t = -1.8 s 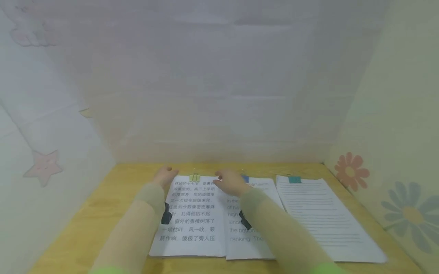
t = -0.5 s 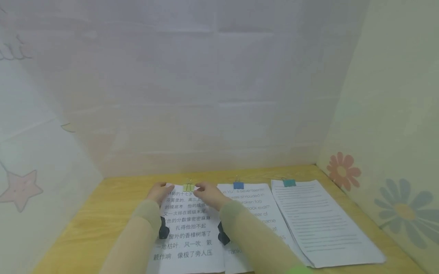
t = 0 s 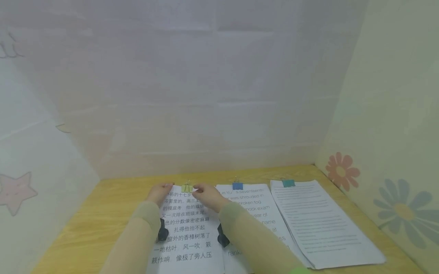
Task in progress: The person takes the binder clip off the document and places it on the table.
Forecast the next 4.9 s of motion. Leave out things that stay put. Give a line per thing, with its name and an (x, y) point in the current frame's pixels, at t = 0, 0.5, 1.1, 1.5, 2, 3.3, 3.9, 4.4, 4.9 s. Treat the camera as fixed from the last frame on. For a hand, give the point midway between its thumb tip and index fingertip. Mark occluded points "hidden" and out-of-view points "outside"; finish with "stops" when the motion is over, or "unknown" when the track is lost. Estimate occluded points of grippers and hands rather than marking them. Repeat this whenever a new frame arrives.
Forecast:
document with large Chinese text: (187, 228) (184, 226) (176, 229) (171, 236) (179, 246) (217, 263) (224, 266) stops
yellow binder clip: (187, 188) (184, 188) (175, 185) (171, 187) (177, 192) (212, 202) (218, 204) stops
left hand: (177, 185) (173, 185) (161, 183) (157, 186) (163, 191) (196, 201) (202, 202) stops
right hand: (196, 191) (198, 190) (203, 186) (205, 185) (209, 183) (212, 187) (215, 191) stops

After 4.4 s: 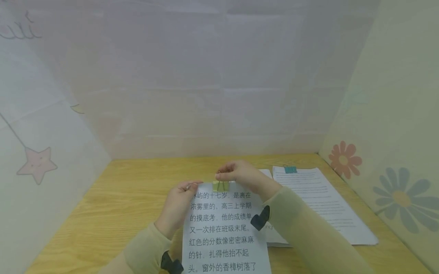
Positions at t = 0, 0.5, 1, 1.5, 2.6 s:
document with large Chinese text: (224, 241) (223, 242) (221, 242) (209, 243) (166, 236)
left hand: (205, 184) (204, 185) (201, 186) (190, 187) (145, 184)

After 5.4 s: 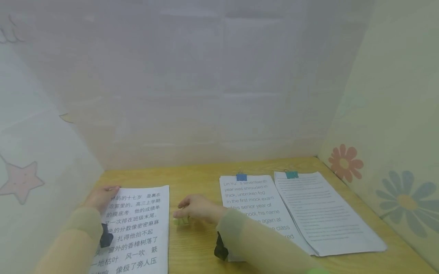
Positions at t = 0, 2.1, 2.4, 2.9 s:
yellow binder clip: (181, 221) (178, 231) stops
left hand: (121, 187) (128, 179) (147, 173) unknown
right hand: (179, 213) (188, 213) (200, 206) unknown

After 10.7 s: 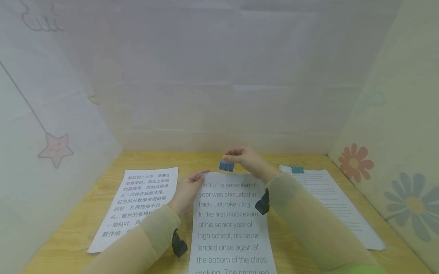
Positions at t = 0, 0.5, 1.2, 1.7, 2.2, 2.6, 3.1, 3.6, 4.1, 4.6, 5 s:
document with large English text: (230, 229) (229, 226) (226, 211) (225, 205) (224, 202) (223, 201) (224, 203) stops
blue binder clip: (226, 165) (228, 163) (233, 164) (235, 165) (236, 168) (237, 170) (237, 174) (248, 181) (259, 193) (259, 204) (260, 206)
left hand: (211, 174) (211, 171) (207, 161) (209, 158) (208, 158) (207, 158) (204, 160) (202, 159) (210, 162) (213, 164) (214, 165)
right hand: (228, 156) (231, 154) (236, 155) (238, 156) (239, 159) (240, 162) (239, 166) (249, 173) (261, 186) (262, 197) (264, 197)

